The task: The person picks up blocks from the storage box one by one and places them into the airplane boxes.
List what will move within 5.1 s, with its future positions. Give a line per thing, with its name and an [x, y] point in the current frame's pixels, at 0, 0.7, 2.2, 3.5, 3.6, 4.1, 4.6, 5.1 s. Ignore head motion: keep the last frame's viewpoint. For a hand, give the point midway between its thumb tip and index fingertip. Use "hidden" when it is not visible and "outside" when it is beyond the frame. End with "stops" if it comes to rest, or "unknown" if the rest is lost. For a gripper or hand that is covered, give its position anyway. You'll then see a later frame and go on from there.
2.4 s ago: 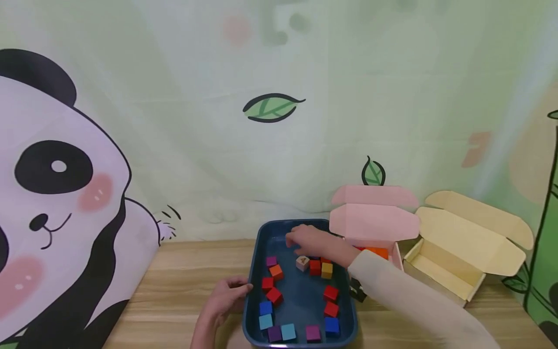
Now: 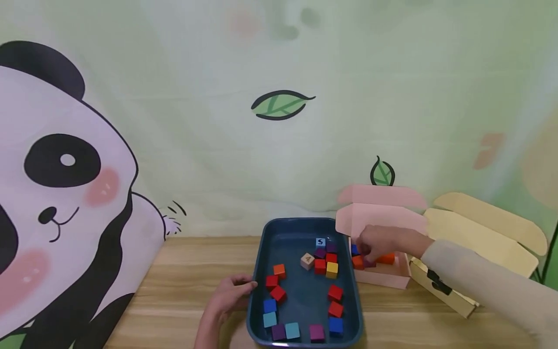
magenta block: [369, 262] [370, 266] [359, 268] hidden hidden hidden hidden [358, 268]
light blue block with number 5: [320, 243] [320, 243] [320, 243] hidden hidden hidden hidden [362, 246]
right hand: [351, 251] [352, 258] [352, 262] [305, 236] [305, 236] [305, 232] [311, 229] [347, 240]

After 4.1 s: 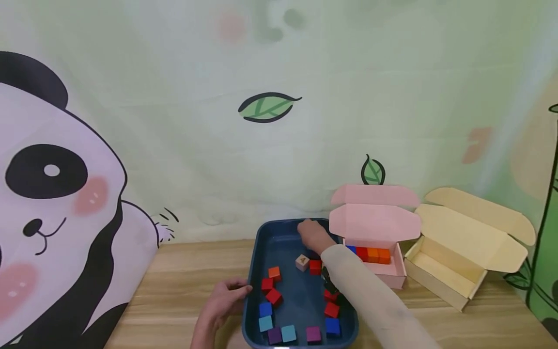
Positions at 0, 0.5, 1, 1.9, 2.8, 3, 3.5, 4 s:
light blue block with number 5: hidden hidden [356, 245] [365, 262] stops
right hand: [300, 234] [304, 230] [340, 240] [347, 255] [346, 252] [335, 247] [281, 261] [266, 267]

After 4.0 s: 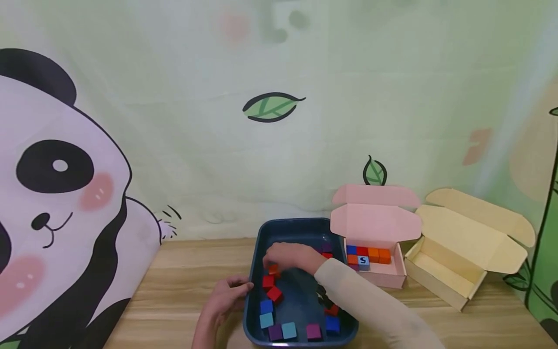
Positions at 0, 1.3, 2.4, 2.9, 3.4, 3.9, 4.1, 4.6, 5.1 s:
orange block: [274, 270] [338, 238] [373, 261] stops
natural wood printed block: [303, 261] [303, 261] [303, 261] [303, 261] [303, 261] [303, 261] [302, 261] [302, 261] [313, 244]
right hand: [268, 265] [327, 239] [362, 258] [363, 259] [335, 248] [298, 252] [293, 255] [295, 256] [304, 237]

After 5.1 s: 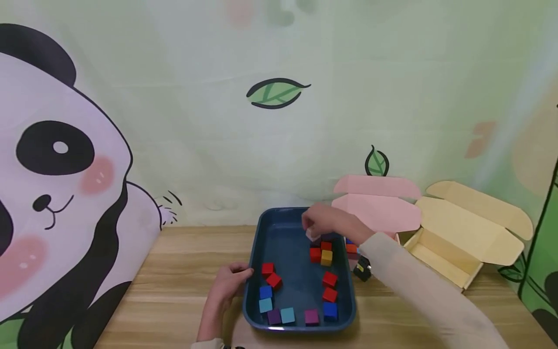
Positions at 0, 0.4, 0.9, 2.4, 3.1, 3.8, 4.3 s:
natural wood printed block: [313, 234] [350, 233] [369, 245] [362, 255] hidden hidden hidden
right hand: [304, 227] [338, 230] [355, 241] [343, 247] [304, 233] [306, 238] [307, 238]

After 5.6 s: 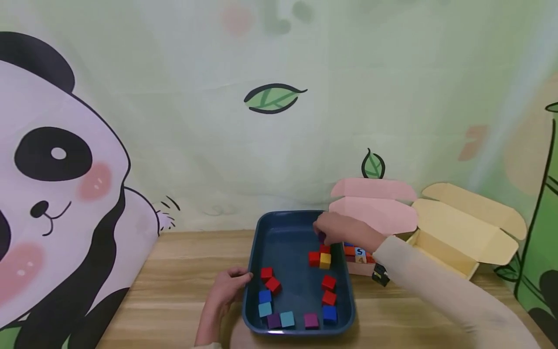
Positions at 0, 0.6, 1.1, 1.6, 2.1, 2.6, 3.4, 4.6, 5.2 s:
dark purple block: [322, 236] [364, 238] [385, 252] [383, 257] hidden hidden [382, 255] stops
dark purple block: [325, 240] [325, 240] [325, 240] [325, 240] [325, 240] hidden hidden [382, 259] hidden
right hand: [315, 235] [353, 236] [374, 248] [371, 251] unknown

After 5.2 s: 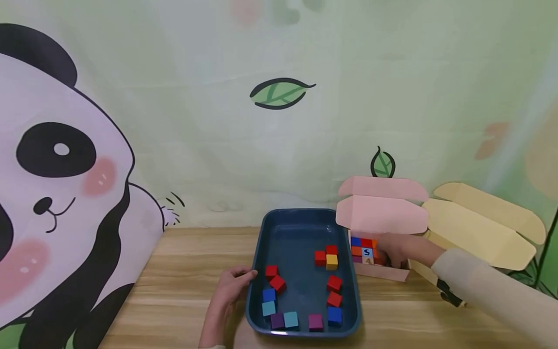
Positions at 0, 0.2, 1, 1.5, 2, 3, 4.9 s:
yellow block: [331, 262] [331, 262] [331, 262] [331, 262] [332, 263] [364, 245] hidden
right hand: [377, 260] [377, 259] [344, 237] [314, 247] [318, 252] [346, 238] unknown

